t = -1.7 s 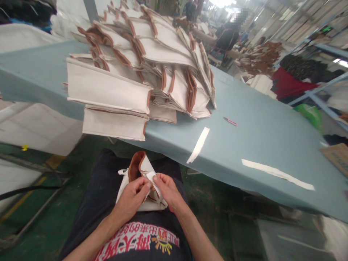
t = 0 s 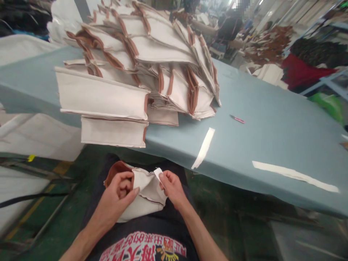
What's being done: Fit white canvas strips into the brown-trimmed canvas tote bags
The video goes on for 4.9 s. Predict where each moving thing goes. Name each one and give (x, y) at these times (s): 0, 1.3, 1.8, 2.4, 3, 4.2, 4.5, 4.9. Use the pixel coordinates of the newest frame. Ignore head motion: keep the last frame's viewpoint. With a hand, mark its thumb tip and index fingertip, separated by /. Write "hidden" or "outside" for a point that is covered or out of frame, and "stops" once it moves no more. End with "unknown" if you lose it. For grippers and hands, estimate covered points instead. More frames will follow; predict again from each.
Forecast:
cream canvas tote bag with brown trim: (137, 193) (145, 210) (154, 217) (155, 210) (159, 206) (140, 212) (138, 211) (134, 213)
white canvas strip: (160, 178) (185, 174) (191, 181) (187, 203) (182, 203) (169, 199) (164, 200) (162, 203)
left hand: (140, 187)/(133, 179) (121, 168)/(131, 187) (120, 189)/(113, 214) (125, 203)/(134, 207) (152, 194)/(143, 207) (138, 196)/(136, 212) (130, 189)/(127, 205) (128, 188)/(124, 205)
right hand: (158, 171)/(162, 182) (180, 158)/(179, 170) (187, 163)/(187, 178) (186, 204)/(184, 204) (180, 203)/(175, 205) (170, 195)/(167, 200) (166, 198)/(163, 202) (162, 202)/(160, 204)

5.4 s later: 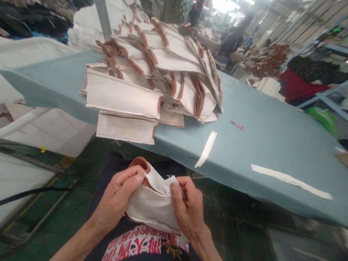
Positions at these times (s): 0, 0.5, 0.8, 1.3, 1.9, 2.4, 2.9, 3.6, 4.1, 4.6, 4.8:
cream canvas tote bag with brown trim: (152, 197) (154, 191) (139, 190) (133, 192) (136, 196) (139, 194) (127, 192) (121, 195) stops
white canvas strip: (173, 184) (189, 193) (162, 198) (138, 210) (150, 217) (171, 207) (150, 192) (146, 190) (150, 188) stops
left hand: (146, 172)/(145, 191) (140, 165)/(137, 183) (142, 169)/(142, 190) (146, 177)/(139, 196) (151, 177)/(146, 193) (140, 176)/(138, 194) (142, 181)/(139, 201) (130, 175)/(135, 196) (146, 189)/(144, 194) stops
right hand: (174, 184)/(171, 190) (194, 169)/(189, 184) (171, 195)/(168, 202) (146, 201)/(148, 206) (158, 214)/(158, 220) (174, 206)/(171, 217) (153, 191)/(156, 202) (145, 188)/(151, 199) (147, 188)/(152, 199) stops

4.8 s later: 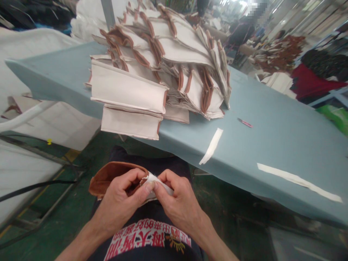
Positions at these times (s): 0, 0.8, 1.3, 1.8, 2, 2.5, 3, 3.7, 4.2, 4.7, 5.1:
cream canvas tote bag with brown trim: (129, 188) (130, 186) (130, 186) (131, 185) (131, 185) (131, 186) (133, 184) (134, 183) (134, 184) (132, 185) (135, 179)
left hand: (153, 182)/(151, 189) (150, 179)/(149, 188) (151, 179)/(148, 188) (152, 179)/(148, 189) (151, 180)/(147, 190) (153, 180)/(148, 191) (155, 179)/(148, 190) (154, 181)/(147, 191) (154, 181)/(146, 191) (152, 180)/(148, 189) (148, 168)/(144, 176)
right hand: (153, 184)/(159, 194) (154, 181)/(160, 192) (154, 182)/(159, 192) (153, 184)/(159, 194) (153, 183)/(159, 193) (152, 184)/(158, 194) (154, 185)/(158, 192) (153, 187)/(159, 194) (153, 186)/(159, 194) (153, 185)/(159, 193) (157, 192)/(162, 202)

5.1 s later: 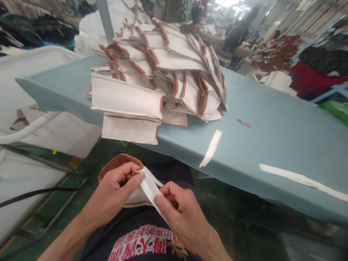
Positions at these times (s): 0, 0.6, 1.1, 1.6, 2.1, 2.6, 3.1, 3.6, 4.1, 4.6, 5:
cream canvas tote bag with brown trim: (134, 184) (135, 185) (136, 187) (140, 187) (142, 188) (138, 190) (137, 193) (139, 193) (138, 196) (135, 201) (137, 203)
white canvas strip: (152, 191) (158, 192) (159, 193) (161, 190) (164, 193) (161, 190) (159, 193) (159, 196) (160, 201) (158, 206) (159, 209)
left hand: (146, 173)/(142, 181) (154, 182)/(149, 187) (155, 182)/(151, 185) (158, 180)/(152, 185) (159, 182)/(152, 188) (159, 188)/(154, 191) (160, 190)/(154, 193) (164, 192)/(156, 196) (161, 195)/(153, 197) (155, 195)/(150, 198) (156, 199)/(152, 200)
right hand: (156, 196)/(161, 207) (163, 194)/(167, 205) (163, 194)/(167, 205) (168, 191)/(173, 200) (176, 182)/(177, 187) (151, 192)/(159, 195) (151, 196)/(160, 198) (153, 198)/(160, 200) (157, 206)/(160, 203) (156, 211)/(159, 206) (159, 215)/(162, 208)

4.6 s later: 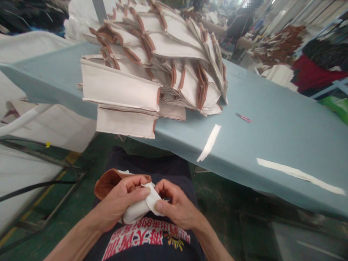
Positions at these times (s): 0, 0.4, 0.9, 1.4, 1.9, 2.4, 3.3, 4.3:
white canvas strip: (154, 200) (155, 203) (156, 204) (154, 198) (153, 196) (154, 195) (156, 194) (156, 187)
left hand: (151, 190)/(146, 192) (152, 193)/(148, 195) (154, 194)/(150, 196) (153, 188)/(147, 192) (153, 188)/(147, 191) (155, 187)/(148, 192) (156, 184)/(148, 189) (158, 182)/(152, 190)
right hand: (152, 206)/(155, 200) (154, 210)/(158, 202) (156, 214)/(158, 204) (150, 205)/(158, 198) (153, 203)/(157, 196) (152, 199)/(157, 195) (158, 201)/(159, 198) (148, 187)/(153, 191)

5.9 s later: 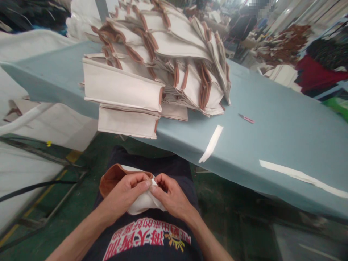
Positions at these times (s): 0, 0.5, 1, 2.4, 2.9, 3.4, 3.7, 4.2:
cream canvas tote bag with brown trim: (134, 190) (134, 191) (135, 189) (145, 198) (148, 201) (149, 205) stops
white canvas strip: (154, 188) (154, 189) (155, 189) (141, 219) (145, 217) (150, 226) (151, 219) (157, 222)
right hand: (148, 187)/(154, 191) (147, 188)/(154, 192) (148, 187)/(155, 192) (125, 206)/(144, 186) (137, 205)/(160, 198) (146, 216)/(157, 204) (157, 193)/(158, 199) (153, 187)/(164, 197)

